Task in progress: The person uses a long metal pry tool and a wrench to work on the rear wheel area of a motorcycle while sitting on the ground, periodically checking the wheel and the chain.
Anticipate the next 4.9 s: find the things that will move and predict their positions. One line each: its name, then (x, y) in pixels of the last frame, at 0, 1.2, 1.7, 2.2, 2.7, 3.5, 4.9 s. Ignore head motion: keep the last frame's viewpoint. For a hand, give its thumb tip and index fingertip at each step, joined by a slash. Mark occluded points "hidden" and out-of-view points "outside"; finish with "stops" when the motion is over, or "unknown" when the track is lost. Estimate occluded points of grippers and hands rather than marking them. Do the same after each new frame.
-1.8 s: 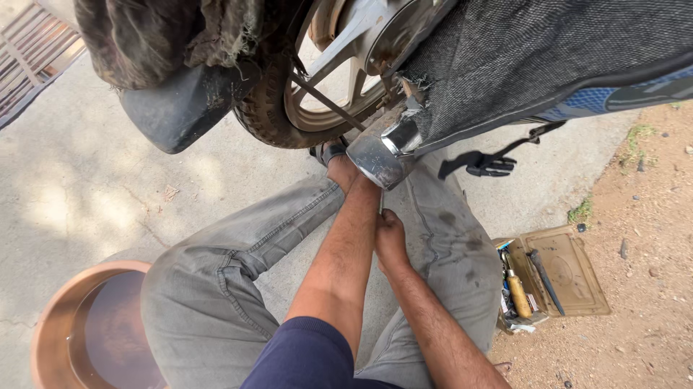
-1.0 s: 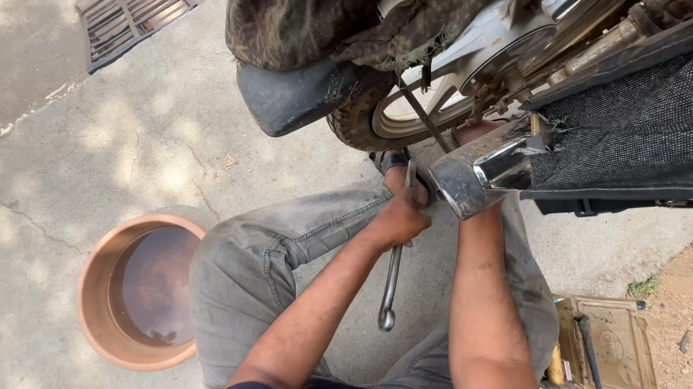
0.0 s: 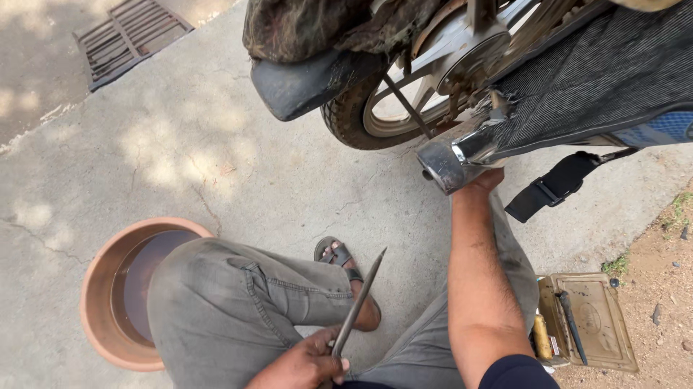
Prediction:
steel tire lever with looped end: (346, 330) (283, 192) (270, 204) (281, 195) (255, 163) (319, 195) (312, 190)
thin dark steel tire lever: (417, 119) (416, 174) (424, 187) (420, 200) (411, 206) (414, 204) (416, 137)
motorcycle rear wheel with tire: (468, 59) (452, 65) (450, 74) stops
left hand: (344, 367)/(350, 349) (241, 249)/(261, 223) (238, 250)/(259, 226) (263, 225)/(268, 216) (240, 183)/(246, 164) (313, 233)/(308, 206) (308, 236)/(317, 246)
right hand: (496, 155)/(481, 138) (494, 194)/(484, 190) (496, 211)/(484, 208) (482, 237)/(472, 232) (471, 244)/(463, 242) (480, 244)/(468, 239) (484, 104)/(476, 107)

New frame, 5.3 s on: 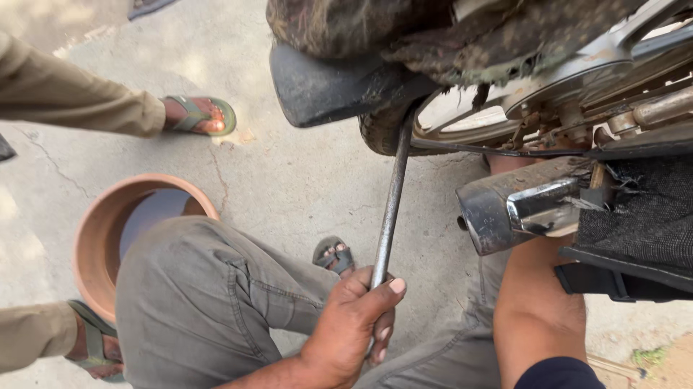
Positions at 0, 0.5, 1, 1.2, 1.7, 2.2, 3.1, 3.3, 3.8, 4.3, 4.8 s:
steel tire lever with looped end: (390, 216) (430, 222) (441, 197) (450, 180) (474, 150) (473, 156) (463, 158) (471, 154) (464, 150) (465, 155) (457, 146)
thin dark steel tire lever: (498, 152) (503, 157) (510, 153) (520, 150) (513, 145) (512, 148) (513, 155) (507, 158) (499, 149) (521, 147) (521, 144)
left hand: (399, 283)/(392, 299) (468, 280)/(470, 293) (474, 241)/(473, 247) (478, 226)/(475, 228) (504, 191)/(504, 190) (496, 198)/(489, 196) (482, 205)/(476, 199) (492, 181)/(486, 182) (486, 193)/(481, 190) (490, 196)/(483, 194) (478, 184)/(470, 185)
right hand: (584, 124)/(571, 125) (587, 121)/(574, 122) (580, 129)/(569, 129) (571, 130)/(560, 131) (560, 135)/(548, 136) (552, 140)/(541, 140) (563, 147)/(552, 144) (566, 148)/(556, 146) (572, 153)/(561, 150) (573, 155)/(564, 150) (584, 159)/(575, 153)

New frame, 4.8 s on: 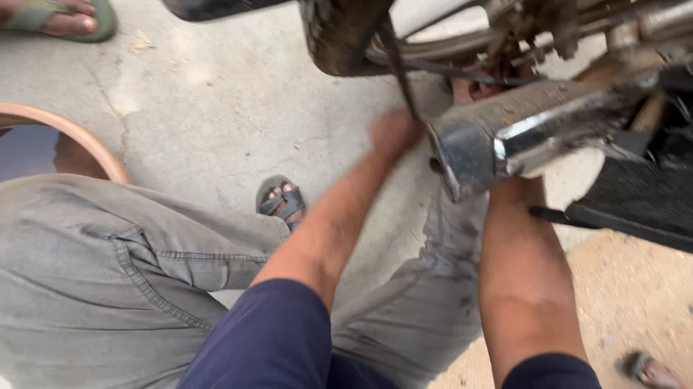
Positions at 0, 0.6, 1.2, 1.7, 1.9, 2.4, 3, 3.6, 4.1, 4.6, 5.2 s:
steel tire lever with looped end: (402, 78) (416, 81) (396, 87) (350, 99) (367, 154) (248, 261) (239, 186) (222, 150) (179, 109) (276, 166) (331, 184)
thin dark steel tire lever: (471, 76) (462, 85) (452, 87) (443, 89) (461, 97) (442, 99) (420, 112) (426, 107) (426, 109) (431, 107) (427, 114)
left hand: (424, 123)/(415, 124) (446, 125)/(431, 127) (421, 120)/(407, 125) (325, 168)/(315, 168) (334, 239)/(317, 244) (213, 362)/(224, 319) (185, 288)/(212, 251) (176, 223)/(196, 177) (139, 151)/(156, 122) (251, 245)/(254, 199) (325, 264)/(311, 216)
right hand: (533, 92)/(526, 86) (526, 90)/(518, 83) (521, 96)/(513, 87) (516, 94)/(509, 84) (520, 89)/(513, 79) (523, 86)/(516, 74) (508, 91)/(501, 79) (506, 90)/(499, 78) (507, 98)/(506, 84) (514, 103)/(513, 83) (509, 96)/(508, 73)

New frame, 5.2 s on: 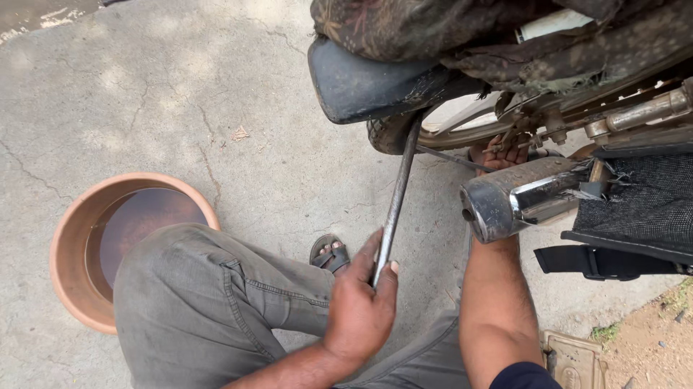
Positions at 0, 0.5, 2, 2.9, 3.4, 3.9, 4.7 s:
steel tire lever with looped end: (395, 205) (435, 217) (463, 147) (436, 151) (433, 150) (404, 148) (398, 215)
thin dark steel tire lever: (460, 161) (472, 158) (484, 142) (500, 143) stops
left hand: (392, 262)/(379, 230) (472, 272)/(478, 279) (492, 174)/(486, 170) (460, 177)/(451, 176) (454, 178)/(444, 179) (393, 206)/(375, 207) (373, 288)/(355, 261)
right hand: (529, 149)/(525, 131) (531, 144)/(524, 125) (552, 170)/(543, 154) (462, 200)/(468, 195) (456, 215)/(458, 212) (430, 190)/(446, 161) (598, 23)/outside

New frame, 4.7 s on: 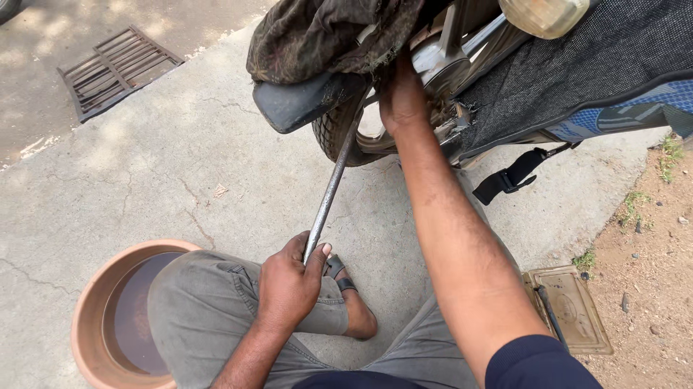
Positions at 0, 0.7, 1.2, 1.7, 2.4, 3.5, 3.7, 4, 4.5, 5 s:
steel tire lever with looped end: (330, 192) (339, 197) (347, 203) (316, 179) (287, 173) (270, 156) (295, 166) (310, 177) (330, 180) (364, 194)
left hand: (325, 247)/(312, 237) (335, 252)/(323, 223) (349, 257)/(336, 231) (309, 213)/(305, 197) (275, 201)/(274, 182) (257, 174)/(255, 166) (283, 195)/(280, 182) (303, 215)/(298, 196) (336, 216)/(325, 199) (389, 225)/(398, 235)
right hand: (415, 45)/(399, 30) (373, 82)/(371, 67) (364, 88)/(364, 71) (369, 87)/(371, 71) (354, 92)/(359, 75) (358, 99)/(358, 84) (356, 106)/(358, 84) (352, 102)/(357, 85) (364, 101)/(359, 88) (416, 209)/(380, 212)

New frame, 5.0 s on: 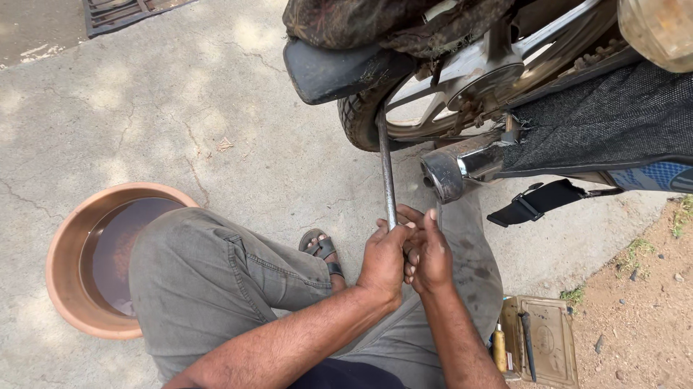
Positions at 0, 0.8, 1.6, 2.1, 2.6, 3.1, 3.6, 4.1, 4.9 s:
steel tire lever with looped end: (389, 189) (413, 182) (417, 153) (399, 162) (368, 179) (355, 229) (352, 237) (317, 249) (307, 238)
thin dark steel tire lever: (439, 138) hidden hidden hidden hidden hidden (511, 235) hidden hidden
left hand: (409, 228)/(416, 240) (453, 222)/(461, 218) (461, 193)/(445, 181) (381, 184)/(358, 175) (371, 192)/(364, 198) (368, 216)/(367, 222) (360, 233)/(364, 238) (325, 259)/(326, 260) (301, 278)/(311, 252)
right hand: (439, 216)/(399, 211) (479, 220)/(455, 215) (429, 179)/(433, 168) (395, 179)/(397, 183) (389, 181)/(383, 179) (446, 146)/(440, 149) (496, 234)/(495, 245) (424, 232)/(425, 235) (400, 82)/(407, 85)

